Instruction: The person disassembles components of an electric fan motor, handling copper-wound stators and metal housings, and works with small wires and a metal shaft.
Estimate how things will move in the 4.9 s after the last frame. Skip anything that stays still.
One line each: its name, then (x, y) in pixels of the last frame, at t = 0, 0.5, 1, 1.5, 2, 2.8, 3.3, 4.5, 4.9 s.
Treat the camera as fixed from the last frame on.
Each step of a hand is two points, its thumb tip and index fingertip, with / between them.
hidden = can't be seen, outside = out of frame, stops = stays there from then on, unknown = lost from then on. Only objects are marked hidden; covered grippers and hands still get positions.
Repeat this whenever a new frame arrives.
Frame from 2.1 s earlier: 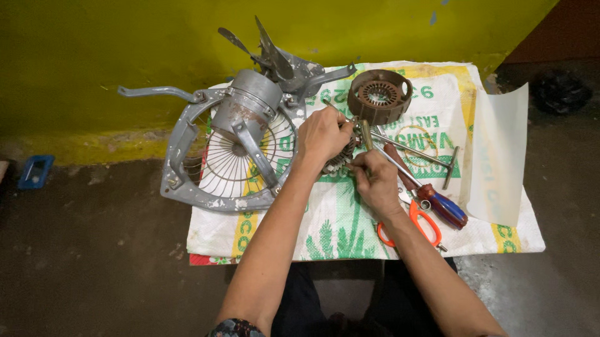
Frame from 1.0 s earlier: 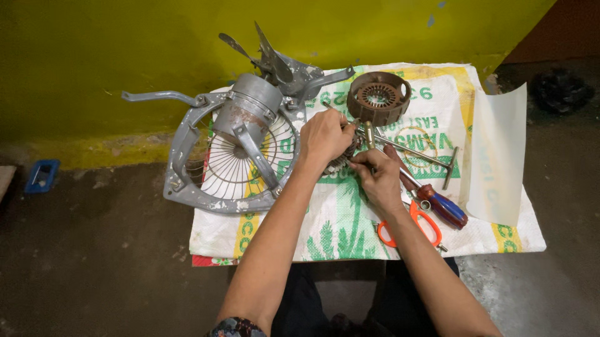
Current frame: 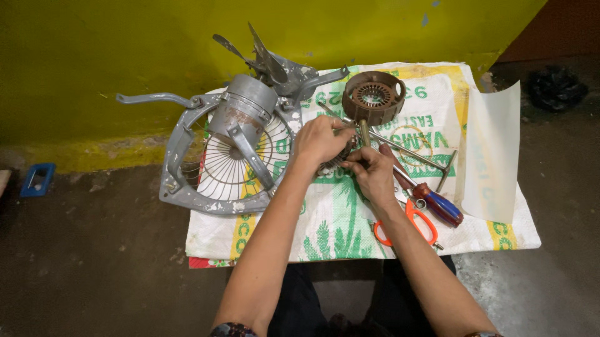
round slotted stator with brass-coloured lugs: (335, 156) (327, 158) (331, 158) (330, 159) (338, 157) (334, 154) (323, 157) stops
small white insulation paper piece: hidden hidden hidden hidden (375, 144) (379, 142) hidden hidden (355, 164)
left hand: (351, 133)/(343, 130) (334, 165)/(338, 146) (335, 170)/(341, 143) (334, 167)/(341, 149) (338, 159)/(335, 142) (343, 133)/(338, 115) (331, 135)/(318, 124) (354, 176)/(351, 169) (351, 167)/(351, 161)
right hand: (352, 164)/(351, 163) (347, 167)/(347, 162) (348, 166)/(349, 164) (351, 167)/(349, 164) (382, 142)/(372, 146) (388, 140)/(378, 140) (361, 166)/(368, 159) (361, 165)/(369, 163) (359, 167)/(361, 165)

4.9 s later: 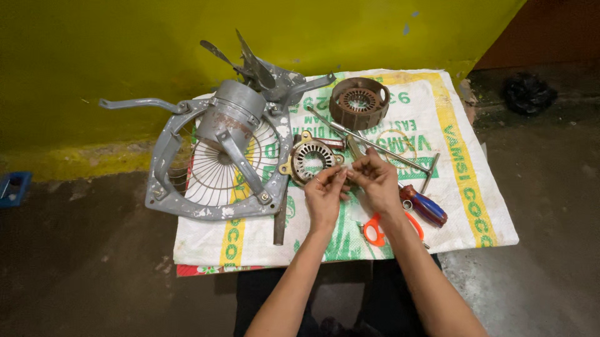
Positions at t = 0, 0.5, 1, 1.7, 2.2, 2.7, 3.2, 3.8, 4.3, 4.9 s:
left hand: (343, 172)/(342, 166) (345, 171)/(345, 172) (343, 173)/(346, 174) (348, 176)/(348, 175) (349, 177)/(346, 179) (342, 173)/(344, 170) (346, 179)/(343, 176) (345, 175)/(339, 177) (344, 181)/(338, 177) (354, 174)/(353, 175)

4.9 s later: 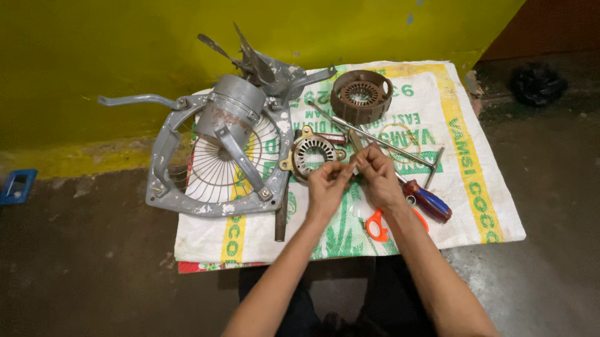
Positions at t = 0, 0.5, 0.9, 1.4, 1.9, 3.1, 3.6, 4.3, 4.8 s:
small white insulation paper piece: (355, 168) (342, 172) (339, 178) (346, 169) (348, 178) hidden hidden hidden hidden
slim tool with olive-brown handle: (356, 142) (356, 142) (356, 142) (356, 142) (356, 142) (386, 128) (383, 143) stops
left hand: (353, 168)/(352, 169) (341, 163)/(340, 161) (345, 167)/(344, 167) (338, 165)/(339, 162) (345, 175)/(339, 180) (340, 205)/(343, 185) (346, 201)/(349, 173) (345, 200)/(351, 180) (347, 200)/(351, 178)
right hand: (358, 158)/(356, 163) (352, 168)/(349, 167) (348, 177)/(350, 175) (347, 176)/(351, 177) (365, 162)/(364, 158) (371, 148)/(371, 150) (361, 159)/(366, 145) (359, 161)/(367, 147) (357, 162)/(367, 150)

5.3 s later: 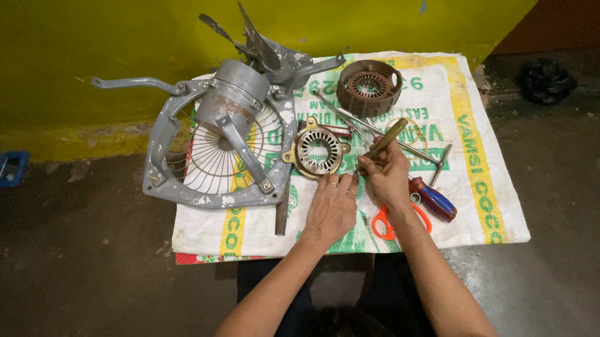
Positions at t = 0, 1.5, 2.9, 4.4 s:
slim tool with olive-brown handle: (386, 139) (374, 135) (377, 136) (390, 165)
right hand: (361, 159)/(371, 144) (356, 159)/(364, 152) (357, 158)/(363, 150) (359, 168)/(368, 167)

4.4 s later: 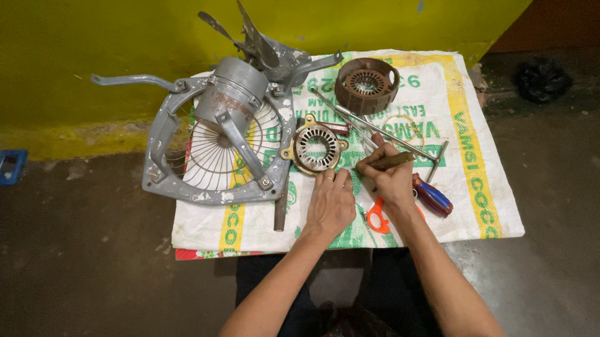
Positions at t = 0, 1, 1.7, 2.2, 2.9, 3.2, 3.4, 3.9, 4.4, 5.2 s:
right hand: (358, 165)/(367, 164) (360, 167)/(367, 166) (360, 166)/(366, 166) (360, 167)/(364, 158) (359, 167)/(364, 160) (360, 171)/(370, 143) (361, 166)/(367, 165) (360, 167)/(367, 166) (360, 166)/(366, 166) (359, 172)/(374, 137)

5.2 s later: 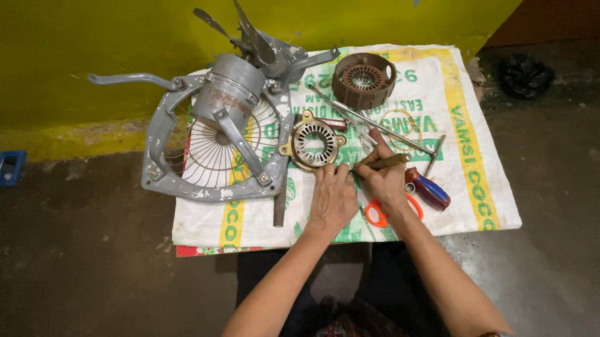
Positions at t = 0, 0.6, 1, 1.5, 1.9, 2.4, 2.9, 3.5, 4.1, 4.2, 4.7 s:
slim tool with olive-brown handle: (386, 162) (376, 127) stops
left hand: (349, 184)/(347, 180) (347, 182)/(349, 174) (349, 180)/(349, 159) (338, 153)/(338, 153) (347, 143)/(341, 139) (341, 149)/(337, 153) (339, 149)/(338, 149) (339, 150)/(342, 144) stops
right hand: (357, 168)/(372, 132) (365, 144)/(386, 137) (362, 165)/(358, 151) (347, 157)/(344, 151) (347, 154)/(346, 156) (346, 159)/(344, 150) stops

